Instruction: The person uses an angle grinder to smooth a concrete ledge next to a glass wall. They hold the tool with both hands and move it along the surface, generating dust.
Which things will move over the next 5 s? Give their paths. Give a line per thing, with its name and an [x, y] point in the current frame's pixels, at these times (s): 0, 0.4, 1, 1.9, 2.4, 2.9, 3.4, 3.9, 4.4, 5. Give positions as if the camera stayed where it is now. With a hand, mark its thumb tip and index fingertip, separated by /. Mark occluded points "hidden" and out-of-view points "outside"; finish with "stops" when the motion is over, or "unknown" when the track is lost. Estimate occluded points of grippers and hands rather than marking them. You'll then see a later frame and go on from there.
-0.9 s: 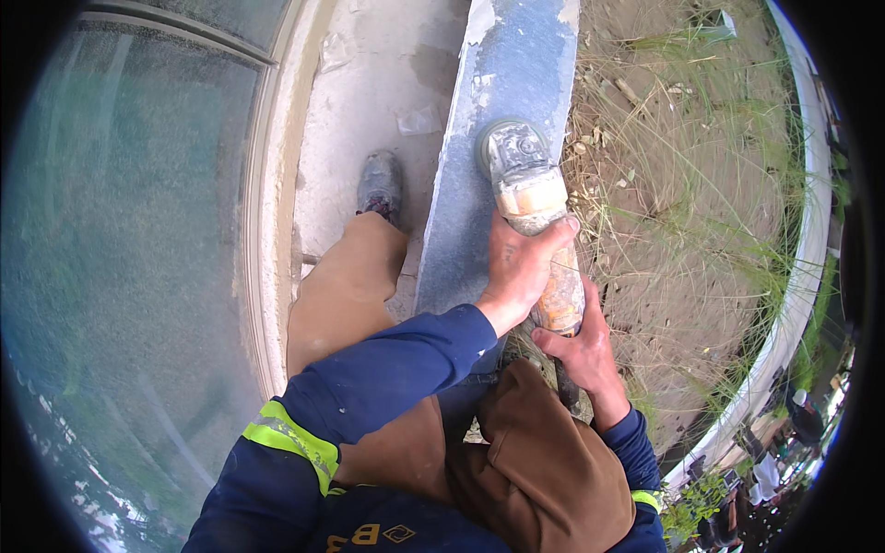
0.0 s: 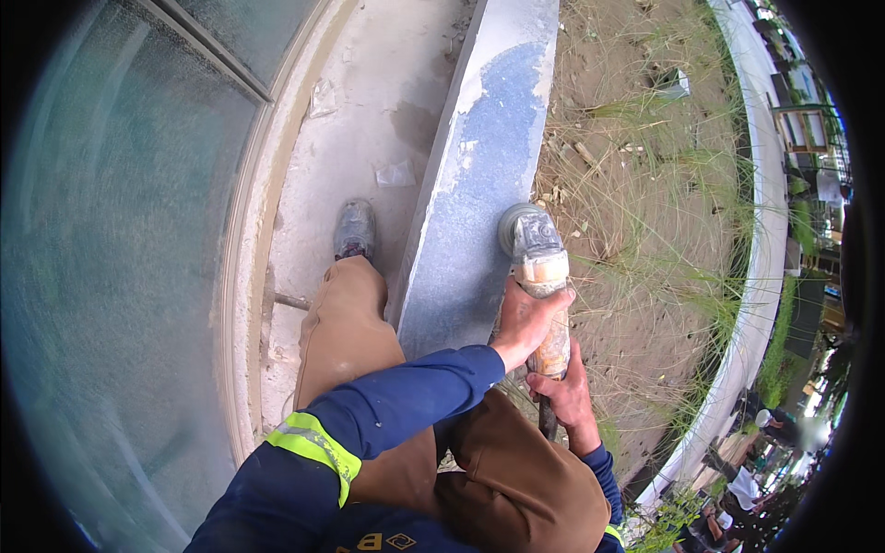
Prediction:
dusty orange angle grinder: [541, 283] [499, 259] [500, 256] [531, 276] [511, 258] [508, 260] [539, 288] [562, 276] [568, 301] [552, 293]
left hand: [567, 292]/[547, 270] [530, 264]/[511, 244] [530, 263]/[514, 246] [558, 283]/[543, 267] [540, 264]/[530, 250] [536, 266]/[522, 249] [568, 299]/[550, 277] [586, 301]/[559, 270] [593, 326]/[581, 295] [582, 305]/[570, 287]
right hand: [526, 379]/[549, 335] [501, 358]/[522, 310] [502, 358]/[526, 308] [518, 368]/[544, 322] [509, 359]/[536, 310] [504, 358]/[529, 311] [520, 383]/[548, 336] [529, 371]/[566, 329] [541, 395]/[581, 348] [532, 377]/[560, 332]

